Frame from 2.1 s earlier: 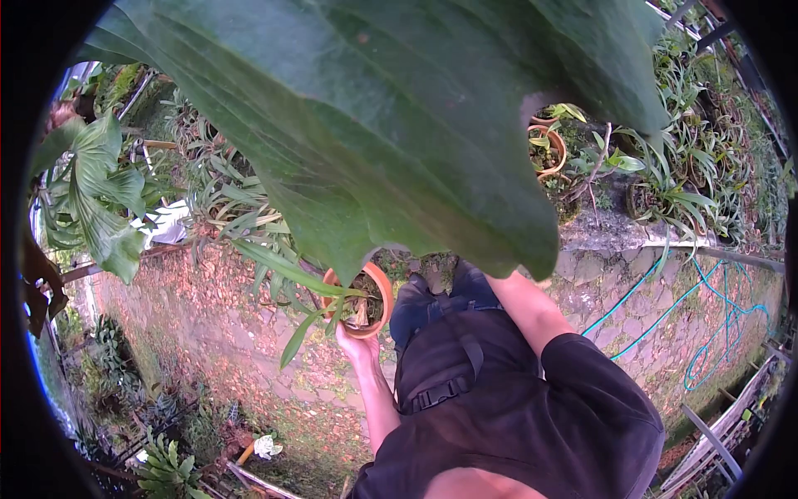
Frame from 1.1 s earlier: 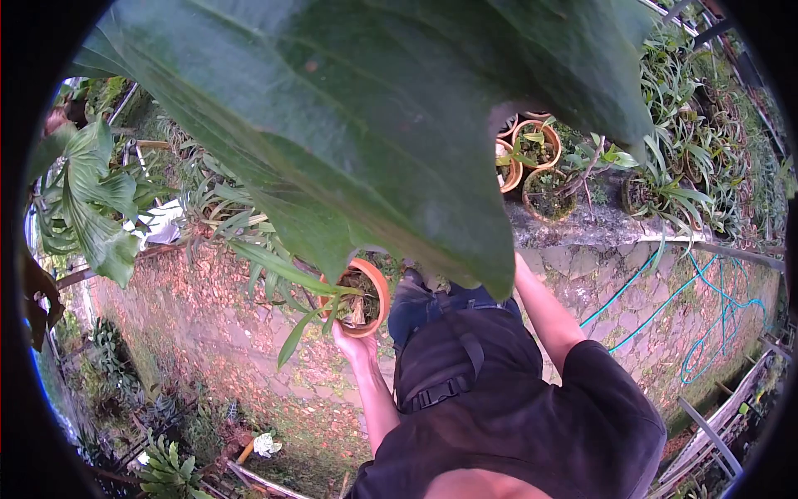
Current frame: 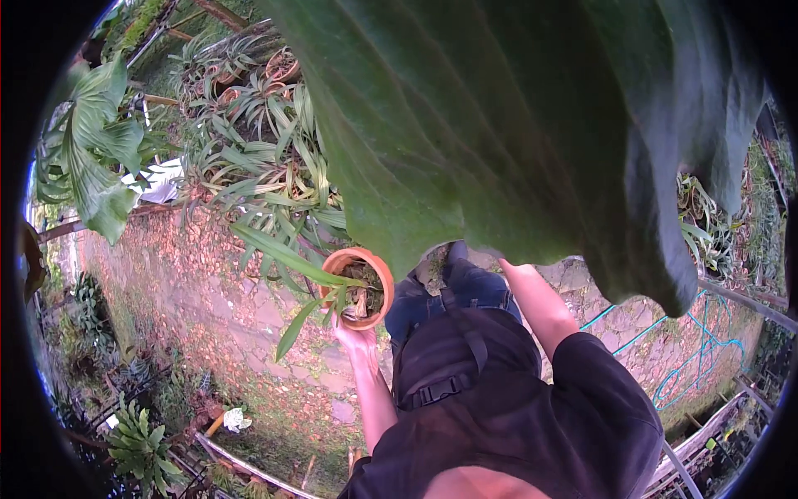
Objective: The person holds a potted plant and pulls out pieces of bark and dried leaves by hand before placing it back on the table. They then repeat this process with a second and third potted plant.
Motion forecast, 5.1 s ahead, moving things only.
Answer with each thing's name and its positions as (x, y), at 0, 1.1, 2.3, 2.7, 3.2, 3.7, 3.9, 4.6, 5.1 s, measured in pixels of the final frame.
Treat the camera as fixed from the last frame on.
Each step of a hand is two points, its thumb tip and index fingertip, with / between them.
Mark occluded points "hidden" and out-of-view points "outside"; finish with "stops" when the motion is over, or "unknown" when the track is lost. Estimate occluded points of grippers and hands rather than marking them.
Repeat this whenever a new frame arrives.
terracotta pot with long-leaved orchid: (357, 288) (351, 270) (331, 254) (346, 263) (428, 227) (419, 201) (423, 206) (401, 195) (399, 200)
terracotta pot with small orchid shoot: hidden hidden (444, 209) (452, 219) (495, 238) (476, 219) (471, 213) (459, 209) (459, 209)
left hand: (325, 307)/(332, 289) (321, 283)/(332, 268) (302, 256)/(313, 239) (317, 269)/(331, 252) (397, 228)/(416, 221) (397, 208)/(404, 200) (399, 208)/(403, 200) (381, 205)/(389, 200) (383, 214)/(390, 212)
right hand: (456, 208)/(461, 202) (452, 218)/(455, 213) (443, 229)/(460, 207) (466, 230)/(472, 217) (506, 259)/(514, 240) (488, 232)/(496, 215) (485, 228)/(493, 211) (468, 228)/(481, 207) (508, 192)/(507, 190)

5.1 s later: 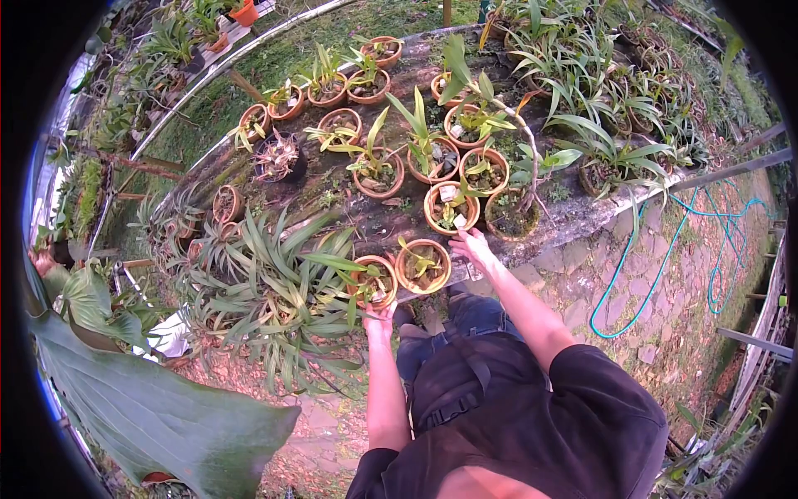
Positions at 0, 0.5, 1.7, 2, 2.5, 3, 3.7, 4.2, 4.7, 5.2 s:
terracotta pot with yellow-bulbed orchid and bark chunks: (451, 208) (449, 210) (473, 329) (495, 350) (556, 354) (577, 359) (584, 378) (577, 377) (570, 372) (571, 368)
left hand: (365, 301)/(370, 295) (381, 318)/(383, 314) (446, 321)/(448, 293) (474, 339)/(477, 316) (533, 345)/(530, 323) (552, 350)/(552, 327) (579, 372)/(561, 341) (573, 365)/(554, 339) (551, 358)/(546, 338) (545, 357)/(551, 330)
right hand: (458, 228)/(458, 225) (459, 229)/(463, 218) (479, 364)/(485, 342) (498, 374)/(501, 366) (582, 388)/(585, 384) (611, 399)/(620, 387) (577, 403)/(583, 394) (569, 398)/(568, 391) (595, 406)/(605, 401) (611, 407)/(619, 402)

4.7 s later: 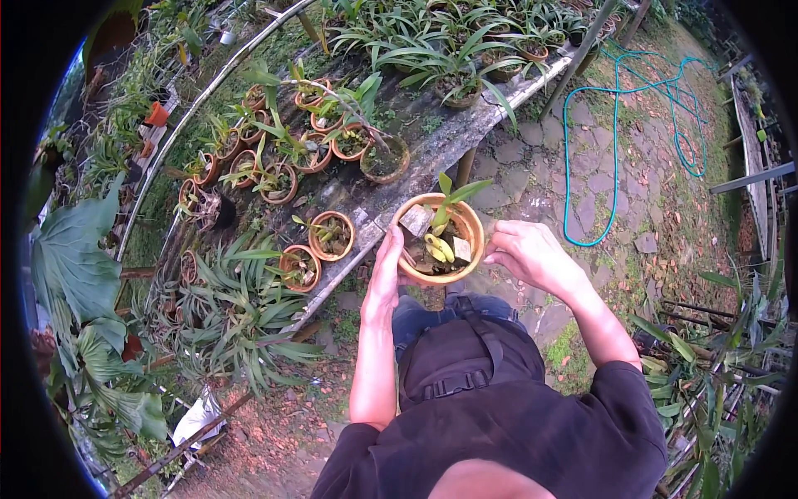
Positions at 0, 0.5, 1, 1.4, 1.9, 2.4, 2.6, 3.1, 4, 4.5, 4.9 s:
terracotta pot with yellow-bulbed orchid and bark chunks: (438, 238) (441, 236) (441, 250) (450, 271) (446, 280) (448, 282) stops
left hand: (392, 226)/(408, 223) (388, 229)/(410, 214) (393, 245)/(409, 222) (415, 263)/(425, 232) (409, 275)/(423, 239) (414, 277)/(425, 239) (418, 280)/(431, 241) (405, 275)/(426, 243) (405, 265)/(430, 243) stops
right hand: (491, 261)/(502, 251) (500, 247)/(510, 238) (492, 251)/(491, 232) (482, 254)/(465, 233) (469, 266)/(468, 255) (477, 271)/(472, 257) (478, 274)/(475, 260) (508, 265)/(510, 259) (474, 266)/(456, 259) (473, 258)/(455, 248) (465, 260)/(453, 247)

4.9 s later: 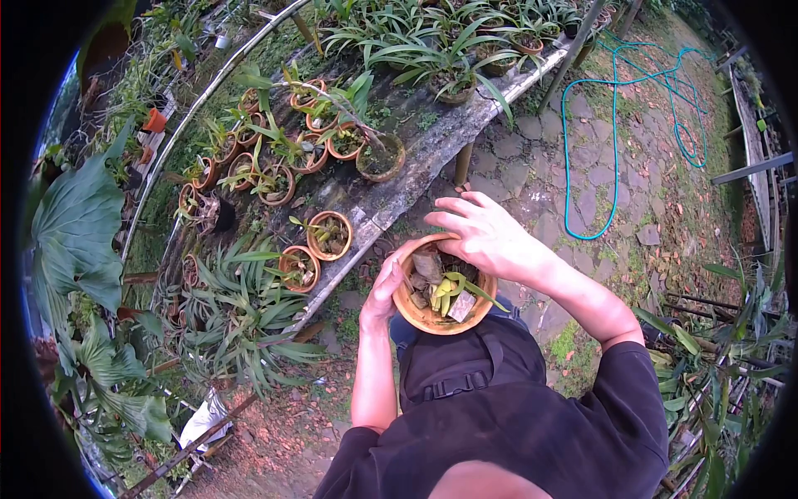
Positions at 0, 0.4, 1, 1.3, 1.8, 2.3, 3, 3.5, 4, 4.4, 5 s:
left hand: (398, 265)/(429, 241) (392, 265)/(421, 240) (409, 276)/(431, 235) (415, 281)/(435, 239) (405, 276)/(423, 235) (422, 278)/(438, 236) (412, 280)/(432, 236) (418, 273)/(436, 236) (418, 271)/(438, 237) (409, 270)/(429, 239) (426, 279)/(437, 240)
right hand: (459, 256)/(446, 242) (470, 251)/(470, 237) (491, 270)/(487, 252) (470, 271)/(467, 257) (491, 252)/(494, 241) (471, 269)/(471, 253) (461, 266)/(464, 244) (471, 275)/(470, 264) (466, 267)/(469, 258) (495, 252)/(506, 240) (478, 274)/(474, 263)

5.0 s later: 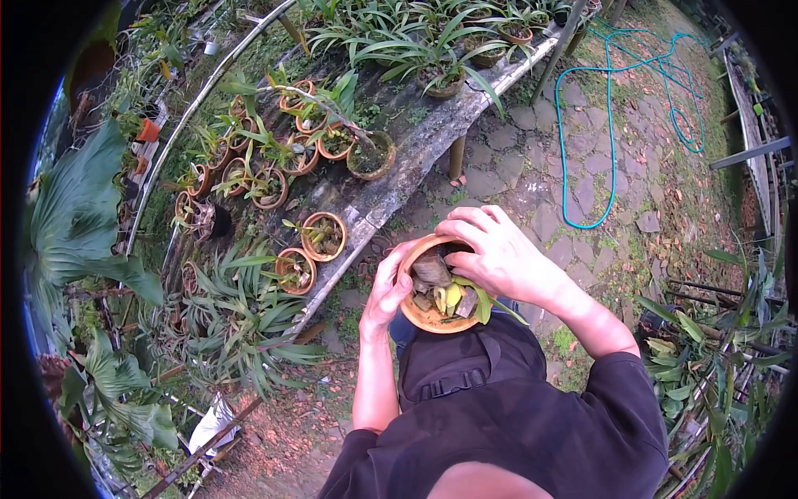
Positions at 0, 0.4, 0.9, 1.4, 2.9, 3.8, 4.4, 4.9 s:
terracotta pot with yellow-bulbed orchid and bark chunks: (446, 283) (445, 287) (444, 284) (446, 281) (415, 267) (428, 276) (433, 268) (432, 269)
left hand: (412, 280)/(425, 238) (410, 279)/(422, 243) (405, 279)/(425, 241) (410, 269)/(430, 241) (358, 263)/(380, 235) (382, 275)/(399, 241) (399, 278)/(404, 233) (397, 276)/(406, 234)
right hand: (466, 273)/(462, 261) (466, 282)/(464, 270) (461, 274)/(453, 259) (459, 266)/(452, 255) (518, 243)/(524, 231) (446, 240)/(447, 231) (454, 250)/(456, 235) (461, 243)/(461, 238)

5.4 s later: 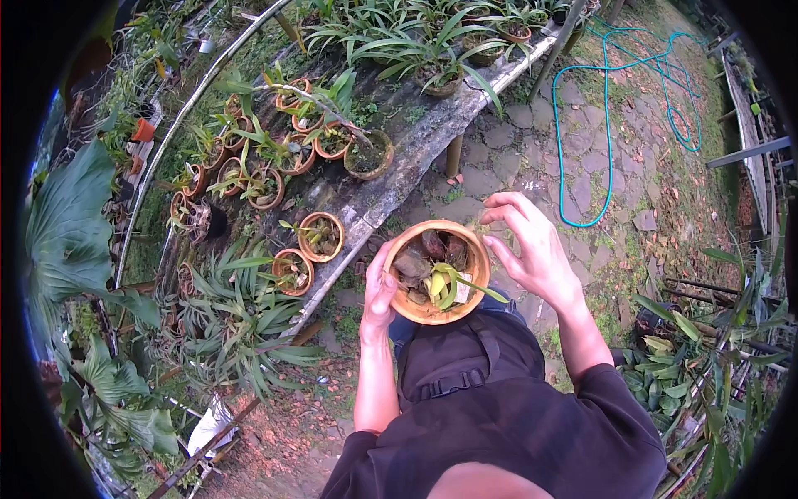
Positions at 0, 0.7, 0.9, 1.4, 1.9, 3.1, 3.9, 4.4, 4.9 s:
terracotta pot with yellow-bulbed orchid and bark chunks: (435, 271) (427, 265) (431, 268) (424, 266) (418, 271) (288, 240) (278, 230) (271, 223) (265, 219)
left hand: (393, 277)/(405, 236) (379, 269)/(389, 242) (393, 272)/(397, 240) (379, 268)/(388, 242) (390, 282)/(388, 259) (257, 254)/(292, 244) (251, 246)/(268, 231) (249, 238)/(265, 225) (242, 232)/(261, 221)
right hand: (488, 239)/(495, 226) (476, 268)/(477, 256) (472, 267)/(467, 252) (474, 255)/(481, 248) (449, 258)/(442, 241) (342, 269)/(346, 259) (385, 183)/(390, 181) (385, 177)/(382, 180) (393, 174)/(390, 175)

